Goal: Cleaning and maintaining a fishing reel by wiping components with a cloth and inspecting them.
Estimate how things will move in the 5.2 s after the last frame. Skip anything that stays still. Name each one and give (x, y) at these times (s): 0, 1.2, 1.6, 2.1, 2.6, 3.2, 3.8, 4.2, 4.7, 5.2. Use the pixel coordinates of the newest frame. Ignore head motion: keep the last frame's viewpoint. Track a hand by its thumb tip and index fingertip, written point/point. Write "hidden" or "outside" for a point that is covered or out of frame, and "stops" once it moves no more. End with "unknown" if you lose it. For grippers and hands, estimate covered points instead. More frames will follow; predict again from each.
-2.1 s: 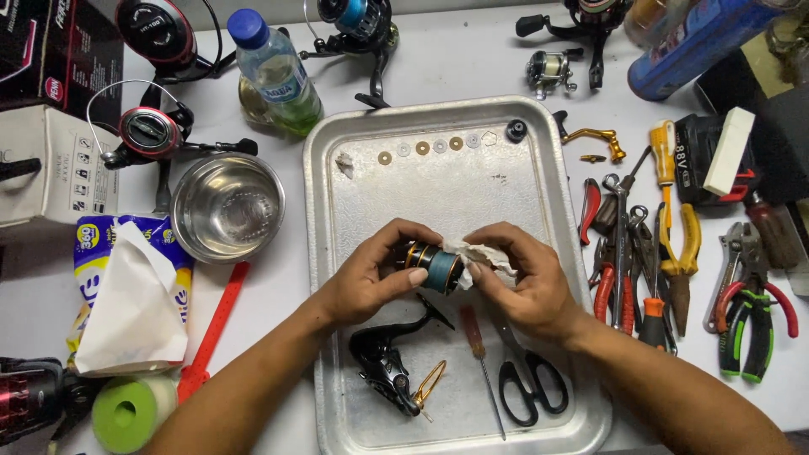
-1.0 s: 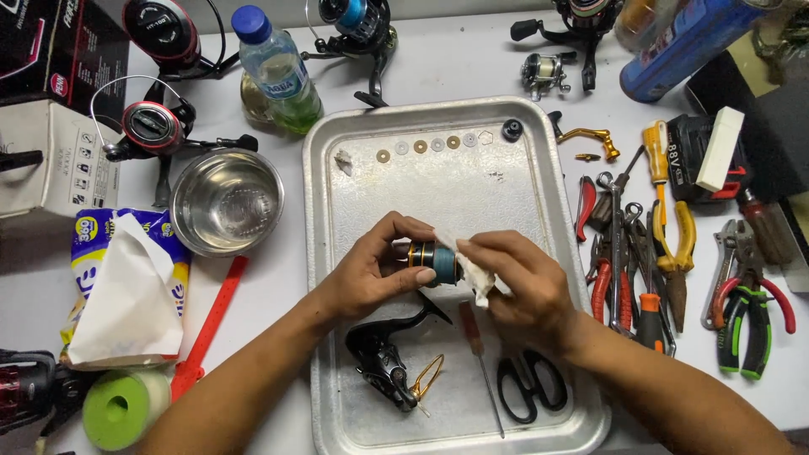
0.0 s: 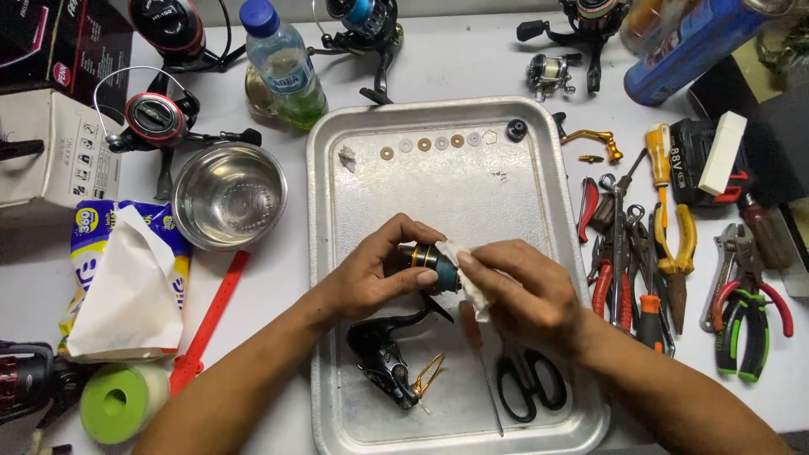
black and gold reel spool with blue line: (434, 267) (434, 268) (433, 268) (438, 263) (429, 280) (431, 276) (431, 279) (431, 277) (420, 287) (425, 284)
crumpled white tissue: (468, 281) (466, 285) (465, 282) (486, 260) (450, 275) (463, 285) (465, 286) (467, 286) (442, 281) (456, 288)
left hand: (424, 274)/(429, 242) (426, 284)/(427, 250) (422, 279)/(425, 248) (435, 287)/(439, 236) (448, 304)/(456, 268) (439, 303)/(438, 274) (445, 307)/(441, 273) (442, 305)/(442, 273) (444, 307)/(454, 270) (440, 305)/(453, 276)
right hand: (479, 271)/(456, 262) (473, 274)/(456, 263) (472, 273)/(453, 260) (471, 265)/(462, 240) (459, 277)/(451, 274) (469, 266)/(451, 265) (480, 258)/(451, 264) (477, 265)/(452, 266) (460, 296)/(446, 294) (464, 285)/(443, 274)

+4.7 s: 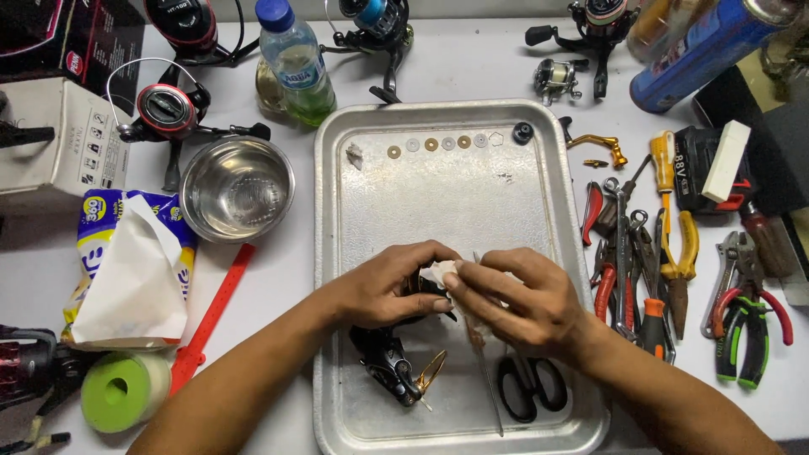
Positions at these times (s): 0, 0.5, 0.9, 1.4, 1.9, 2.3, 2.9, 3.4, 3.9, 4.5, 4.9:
black and gold reel spool with blue line: (427, 283) (433, 281) (432, 280) (428, 266) (429, 267) (434, 270) (442, 268) (444, 279) (445, 271) (440, 267) (441, 264)
crumpled white tissue: (450, 277) (464, 285) (463, 286) (458, 280) (464, 278) (471, 271) (489, 259) (488, 249) (492, 250) (492, 287) (495, 279)
left hand: (451, 304)/(461, 267) (447, 301)/(460, 273) (445, 300)/(457, 277) (447, 286)/(457, 254) (448, 293)/(452, 263) (448, 298)/(454, 260) (449, 292)/(454, 244) (453, 295)/(456, 261) (442, 276)/(462, 266) (442, 270)/(451, 240) (447, 272)/(455, 234)
right hand: (468, 292)/(454, 290) (472, 281)/(451, 270) (468, 273)/(452, 269) (469, 295)/(444, 254) (469, 299)/(445, 252) (473, 271)/(451, 253) (479, 259)/(464, 236) (475, 248)/(467, 227) (475, 255)/(468, 233) (473, 278)/(455, 247) (477, 272)/(459, 234)

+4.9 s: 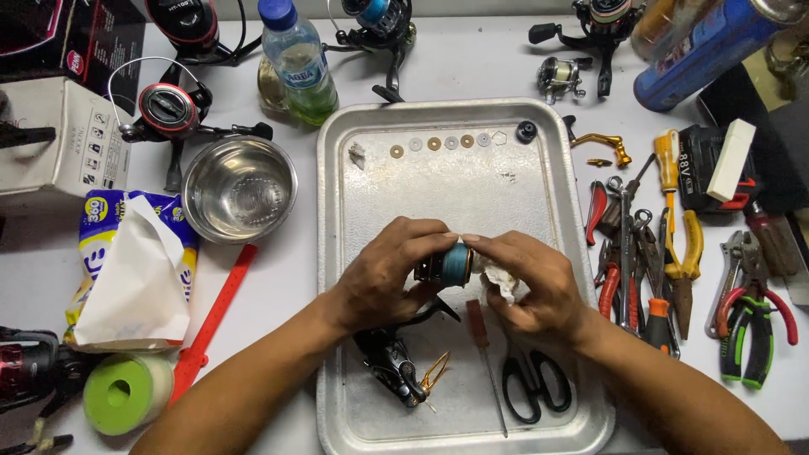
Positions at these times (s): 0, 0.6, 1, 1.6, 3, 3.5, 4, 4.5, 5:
black and gold reel spool with blue line: (445, 264) (445, 265) (446, 268) (448, 272) (435, 281) (438, 304) stops
crumpled white tissue: (499, 279) (500, 262) (480, 271) (474, 267) (469, 281) (468, 289) (471, 291) stops
left hand: (451, 272)/(459, 234) (454, 280)/(456, 237) (458, 287)/(457, 242) (461, 297)/(459, 248) (446, 294)/(454, 260) (442, 314)/(450, 287) (445, 313)/(455, 286) (451, 309)/(452, 282) (455, 314)/(452, 289)
right hand: (481, 272)/(463, 234) (483, 259)/(487, 236) (499, 259)/(469, 237) (483, 259)/(472, 249) (473, 284)/(449, 259) (465, 298)/(438, 288) (465, 305)/(441, 292) stops

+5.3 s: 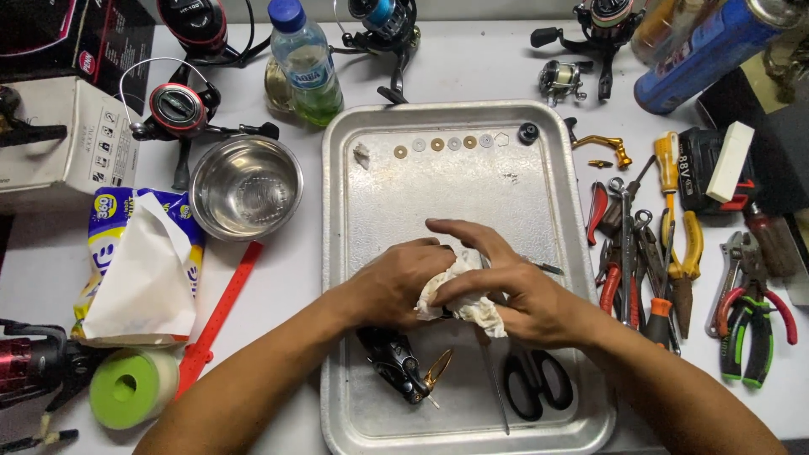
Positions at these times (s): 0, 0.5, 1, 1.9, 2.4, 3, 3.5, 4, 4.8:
black and gold reel spool with blue line: (441, 299) (435, 291) (426, 272) (415, 248) (421, 247) (426, 248) (422, 248) (432, 271) (445, 280)
crumpled white tissue: (463, 292) (467, 289) (460, 284) (444, 267) (452, 262) (447, 275) (493, 249) (466, 280) (468, 286)
left hand: (452, 310)/(456, 282) (457, 294)/(458, 271) (451, 278)/(450, 254) (441, 252)/(427, 227) (444, 248)/(429, 228) (432, 231)/(424, 227) (444, 278)/(440, 237) (442, 300)/(448, 258) (451, 296)/(452, 261)
right hand: (454, 313)/(433, 302) (491, 281)/(441, 274) (497, 287)/(436, 251) (476, 303)/(434, 237) (469, 304)/(436, 230) (449, 319)/(444, 236) (516, 246)/(471, 235) (471, 280)/(463, 259) (464, 282)/(463, 250)

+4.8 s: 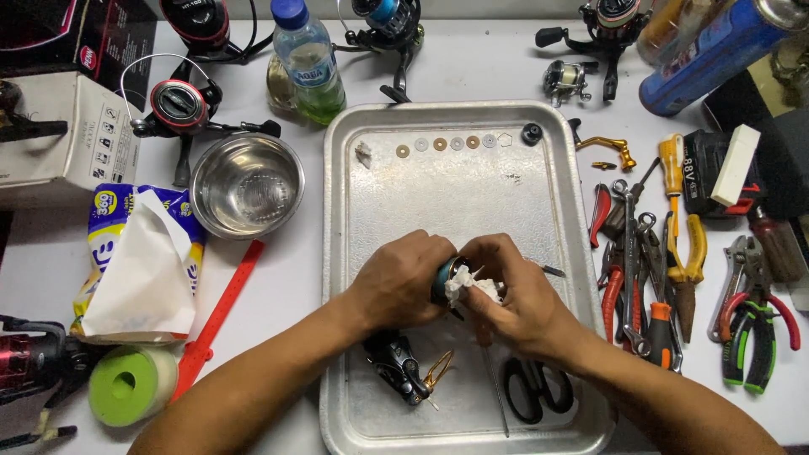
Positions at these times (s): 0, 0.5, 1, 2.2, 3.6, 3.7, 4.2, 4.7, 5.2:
black and gold reel spool with blue line: (446, 281) (441, 286) (446, 290) (439, 300) (445, 281) (440, 263) (440, 241) (450, 245) (468, 245)
crumpled white tissue: (469, 287) (466, 298) (468, 286) (465, 312) (468, 321) (474, 306) (505, 248) (485, 244) (499, 258)
left hand: (452, 297)/(454, 262) (442, 310)/(450, 267) (444, 274)/(445, 269) (434, 323)/(454, 283) (441, 301)/(455, 261) (449, 295)/(453, 244) (449, 273)/(448, 207) (453, 272)/(449, 217) (458, 268)/(460, 217)
right hand: (466, 283)/(465, 251) (474, 299)/(459, 270) (467, 299)/(465, 276) (476, 308)/(468, 294) (455, 306)/(463, 279) (461, 290)/(465, 268) (510, 222)/(514, 211) (485, 257)/(474, 236) (501, 236)/(489, 234)

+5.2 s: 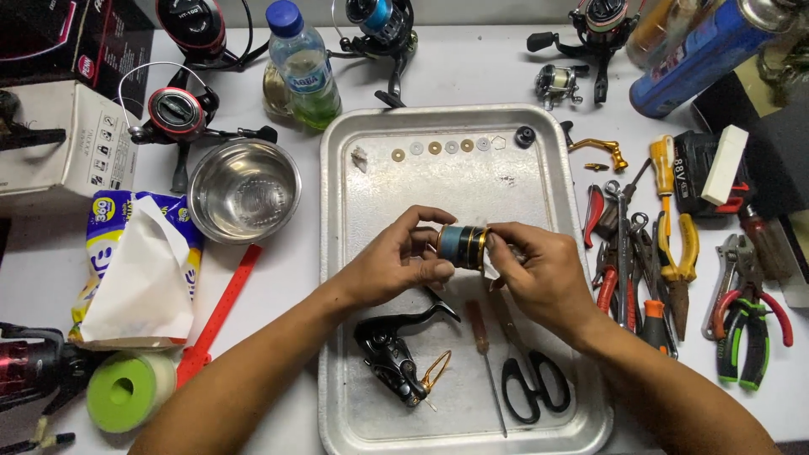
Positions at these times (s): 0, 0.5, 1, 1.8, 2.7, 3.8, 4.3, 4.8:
black and gold reel spool with blue line: (461, 246) (485, 226) (459, 292) (472, 245) (466, 267) (451, 273) stops
crumpled white tissue: (493, 259) (515, 240) (498, 287) (517, 256) (493, 269) (453, 277) (462, 267) (458, 270)
left hand: (451, 269)/(454, 219) (457, 279)/(457, 280) (448, 271)/(458, 277) (451, 266)/(458, 268) (458, 286)/(461, 235) (443, 288)/(446, 251) (448, 286)/(450, 256) (447, 287)/(450, 258)
right hand: (494, 237)/(482, 235) (511, 224)/(496, 220) (480, 268)/(467, 260) (506, 239)/(496, 225) (494, 250)/(481, 250) (475, 280)/(456, 284) (480, 268)/(465, 264) (474, 274)/(463, 273)

